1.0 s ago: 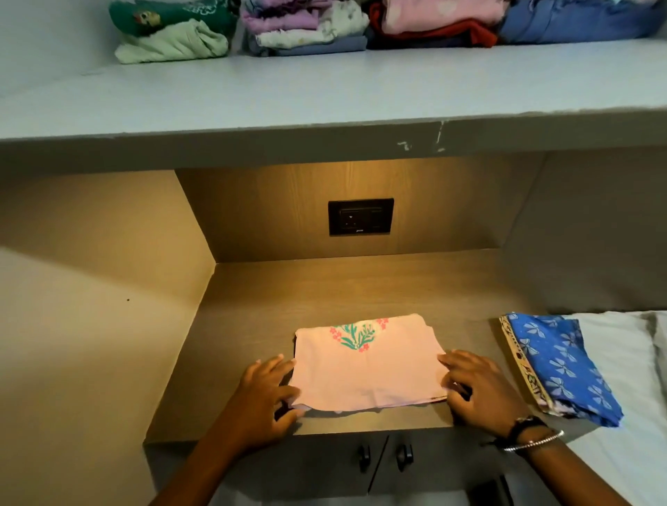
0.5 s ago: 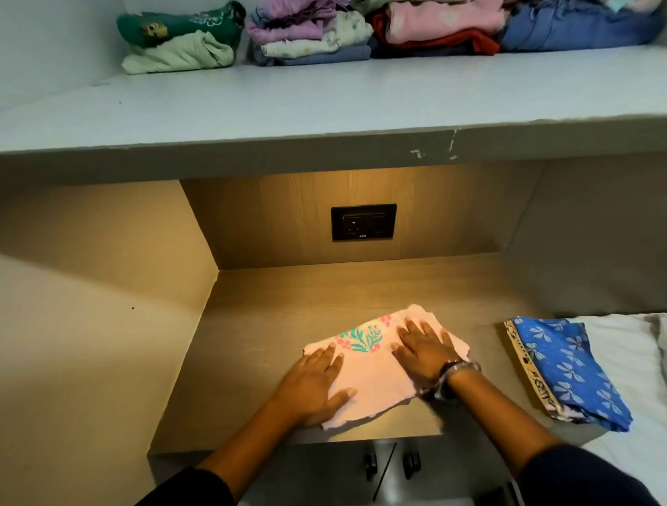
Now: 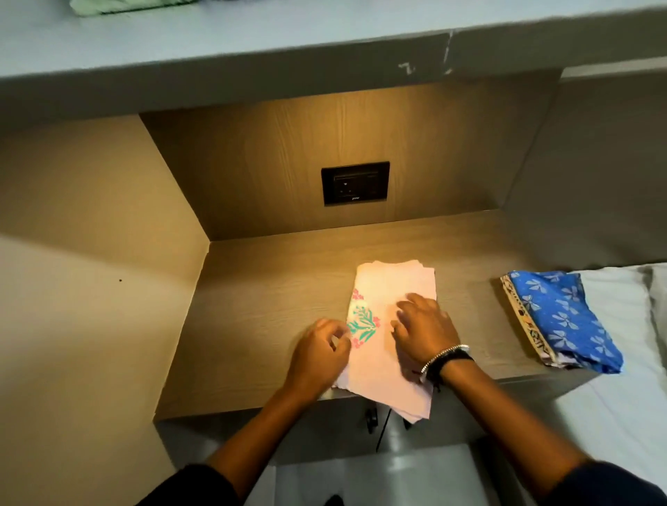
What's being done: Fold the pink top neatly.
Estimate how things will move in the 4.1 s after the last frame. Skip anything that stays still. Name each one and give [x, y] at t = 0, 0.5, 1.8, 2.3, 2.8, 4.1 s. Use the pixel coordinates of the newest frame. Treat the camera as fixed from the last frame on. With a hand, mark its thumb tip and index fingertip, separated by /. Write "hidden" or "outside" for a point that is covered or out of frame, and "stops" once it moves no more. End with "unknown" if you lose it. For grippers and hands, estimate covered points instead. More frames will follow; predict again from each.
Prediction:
pink top with floral print: [386, 336] [388, 340] [385, 360] [374, 345] [382, 345] [551, 307]
folded clothes stack with blue patterned top layer: [561, 320] [561, 320] [561, 320] [561, 320] [561, 320] [551, 344]
left hand: [345, 334]/[346, 337] [369, 308]/[365, 314] [354, 375]/[353, 374] [334, 336]/[327, 341] [367, 353]/[356, 360] [569, 312]/[548, 328]
right hand: [395, 321]/[398, 308] [412, 320]/[417, 321] [416, 363]/[423, 368] [395, 323]/[407, 303] [382, 368]/[395, 338] [555, 306]/[562, 318]

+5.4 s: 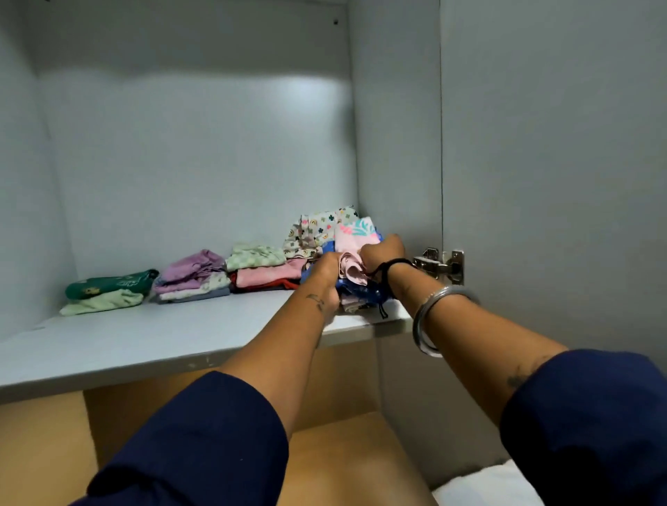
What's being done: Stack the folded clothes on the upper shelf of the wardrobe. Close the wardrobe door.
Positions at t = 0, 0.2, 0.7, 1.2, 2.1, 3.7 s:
pink top with floral print: [354, 246] [362, 259] hidden hidden [337, 276] hidden
folded clothes stack with blue patterned top layer: [354, 285] [357, 286] [343, 293] hidden hidden hidden
right wardrobe door: [558, 188] [558, 188] [558, 188] [558, 188] [558, 188] [426, 227]
left hand: [352, 259]/[360, 260] [346, 264]/[364, 272] [249, 266]/[249, 265] unknown
right hand: [364, 249]/[373, 245] [372, 254]/[378, 248] [290, 188]/[297, 195] unknown

